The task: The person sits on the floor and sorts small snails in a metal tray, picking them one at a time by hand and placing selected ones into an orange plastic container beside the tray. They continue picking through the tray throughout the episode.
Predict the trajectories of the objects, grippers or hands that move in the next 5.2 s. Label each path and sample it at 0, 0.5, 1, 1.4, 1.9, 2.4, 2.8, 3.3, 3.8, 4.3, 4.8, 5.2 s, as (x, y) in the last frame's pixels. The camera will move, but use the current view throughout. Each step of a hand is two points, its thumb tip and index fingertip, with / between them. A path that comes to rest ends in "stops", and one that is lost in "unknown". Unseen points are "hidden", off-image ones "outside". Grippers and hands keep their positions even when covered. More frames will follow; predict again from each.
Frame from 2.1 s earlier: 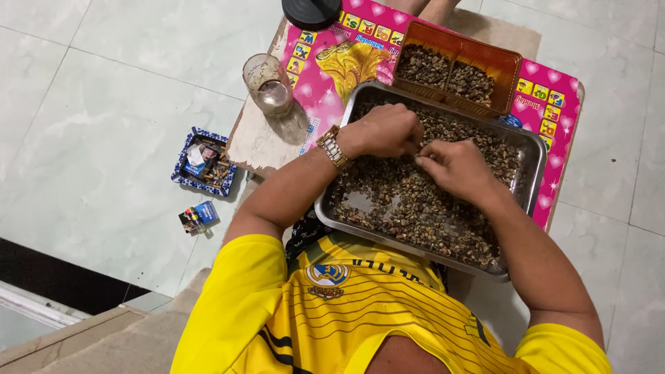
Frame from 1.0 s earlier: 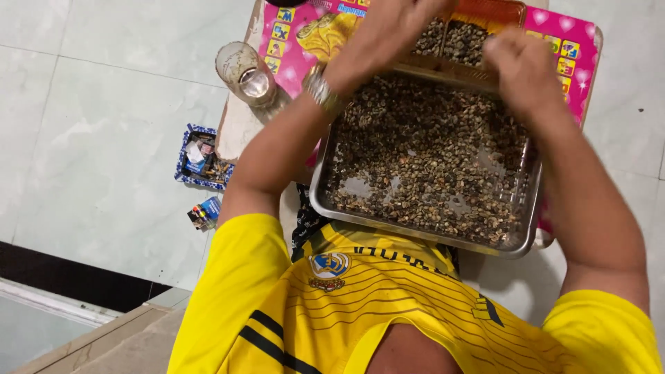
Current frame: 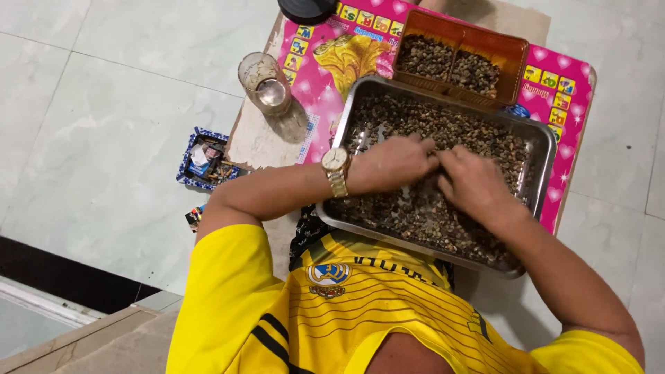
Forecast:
left hand: (409, 159)/(425, 156) (419, 137)/(419, 134) (432, 124)/(436, 114) (431, 116)/(436, 115) (430, 114)/(433, 113) (423, 114)/(418, 126) (410, 143)/(411, 138) (423, 110)/(415, 124) (412, 147)/(415, 140) (422, 130)/(421, 135) (419, 142)/(411, 143) (413, 149)/(412, 145)
right hand: (445, 178)/(443, 160) (443, 139)/(446, 132) (450, 126)/(452, 111) (468, 118)/(454, 110) (431, 147)/(438, 124) (464, 122)/(461, 122) (434, 152)/(434, 138) (438, 136)/(445, 140) (430, 154)/(434, 137) (445, 135)/(443, 135) (429, 155)/(431, 141) (424, 154)/(425, 149)

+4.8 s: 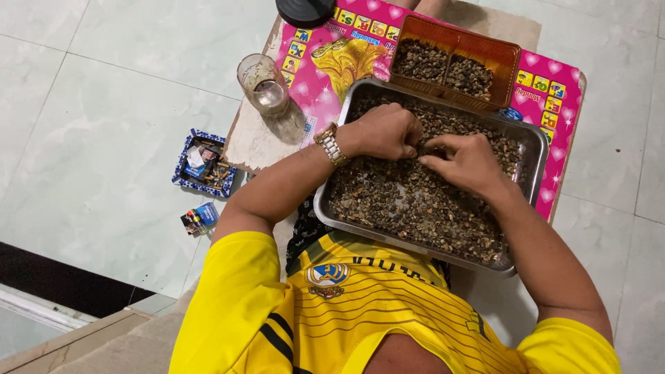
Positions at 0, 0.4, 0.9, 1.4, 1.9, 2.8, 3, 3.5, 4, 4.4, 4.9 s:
left hand: (417, 149)/(409, 150) (411, 156)/(411, 151) (422, 113)/(412, 127) (467, 38)/(467, 42) (385, 168)/(378, 174) (406, 144)/(409, 124) (402, 144)/(402, 138) (420, 130)/(419, 126) (419, 115)/(421, 118) (410, 120)/(420, 120) (421, 133)/(422, 129)
right hand: (427, 162)/(429, 148) (422, 160)/(423, 156) (448, 127)/(452, 151) (507, 57)/(502, 37) (432, 202)/(436, 199) (433, 150)/(439, 130) (432, 151)/(432, 143) (463, 123)/(459, 123) (450, 134)/(442, 120) (446, 141)/(441, 115) (446, 136)/(444, 110)

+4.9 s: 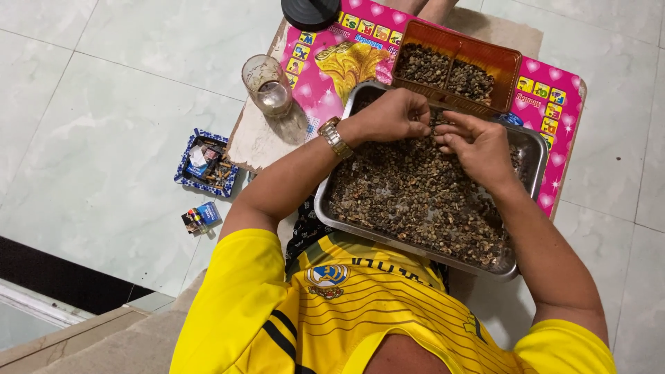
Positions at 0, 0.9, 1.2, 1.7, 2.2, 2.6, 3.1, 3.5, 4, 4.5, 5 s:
small dark snail: (432, 127) (434, 132) (436, 134) (438, 128) (438, 100) (481, 40) hidden hidden hidden hidden hidden
left hand: (426, 132)/(427, 128) (432, 134)/(427, 134) (431, 135)/(432, 135) (432, 130)/(433, 129) (429, 97)/(428, 105) (462, 47)/(475, 43) (414, 149)/(408, 141) (421, 137)/(416, 138) (427, 117)/(426, 111) (433, 109)/(431, 107) (461, 34)/(469, 27)
right hand: (451, 135)/(449, 110) (446, 138)/(453, 101) (444, 136)/(456, 100) (444, 131)/(447, 116) (435, 141)/(437, 129) (416, 160)/(427, 139) (431, 143)/(432, 140) (434, 141)/(435, 137) (440, 137)/(438, 133) (453, 126)/(442, 118) (448, 132)/(438, 122)

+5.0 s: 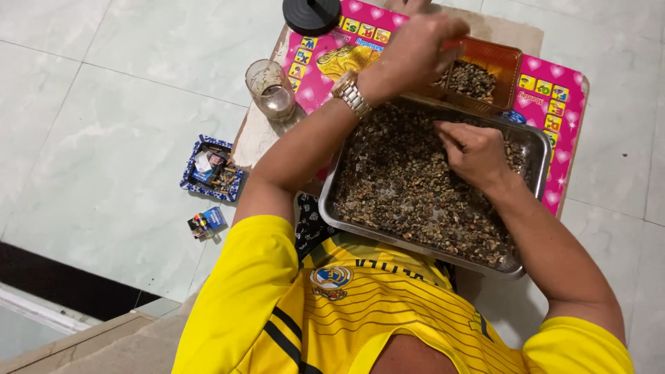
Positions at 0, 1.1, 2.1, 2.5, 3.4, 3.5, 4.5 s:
left hand: (458, 39)/(465, 33) (409, 163)/(405, 159) (452, 70)/(450, 52) (433, 140)/(428, 131) (422, 141)/(416, 141) (424, 142)/(417, 141) (418, 165)/(419, 151)
right hand: (448, 135)/(438, 125) (431, 169)/(432, 158) (433, 157)/(428, 150) (467, 121)/(461, 117) (431, 153)/(434, 152) (432, 151)/(435, 149) (471, 109)/(475, 81)

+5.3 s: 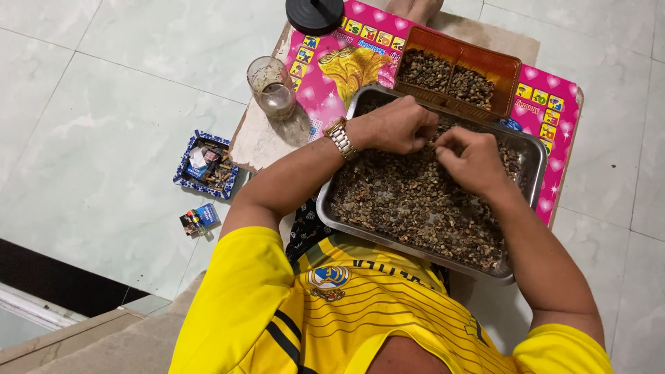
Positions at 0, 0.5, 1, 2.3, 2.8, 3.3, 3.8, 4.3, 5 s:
left hand: (423, 140)/(425, 141) (439, 136)/(441, 133) (437, 140)/(441, 133) (428, 147)/(419, 146) unknown
right hand: (441, 150)/(439, 148) (445, 138)/(442, 134) (450, 133)/(451, 128) (437, 155)/(441, 151) (439, 154)/(441, 150) unknown

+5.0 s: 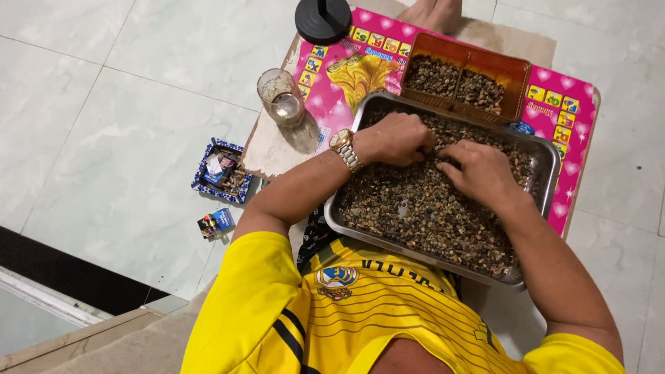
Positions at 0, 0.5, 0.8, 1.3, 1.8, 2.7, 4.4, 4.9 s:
left hand: (420, 159)/(419, 153) (427, 150)/(426, 150) (428, 151)/(426, 151) (456, 66)/(453, 78) (322, 264)/(318, 269) (303, 237)/(300, 234) (348, 227)/(343, 218) (424, 172)/(422, 158)
right hand: (446, 166)/(446, 156) (446, 156)/(445, 154) (446, 158)/(444, 154) (468, 140)/(461, 143) (549, 258)/(550, 246) (447, 322)/(443, 323) unknown

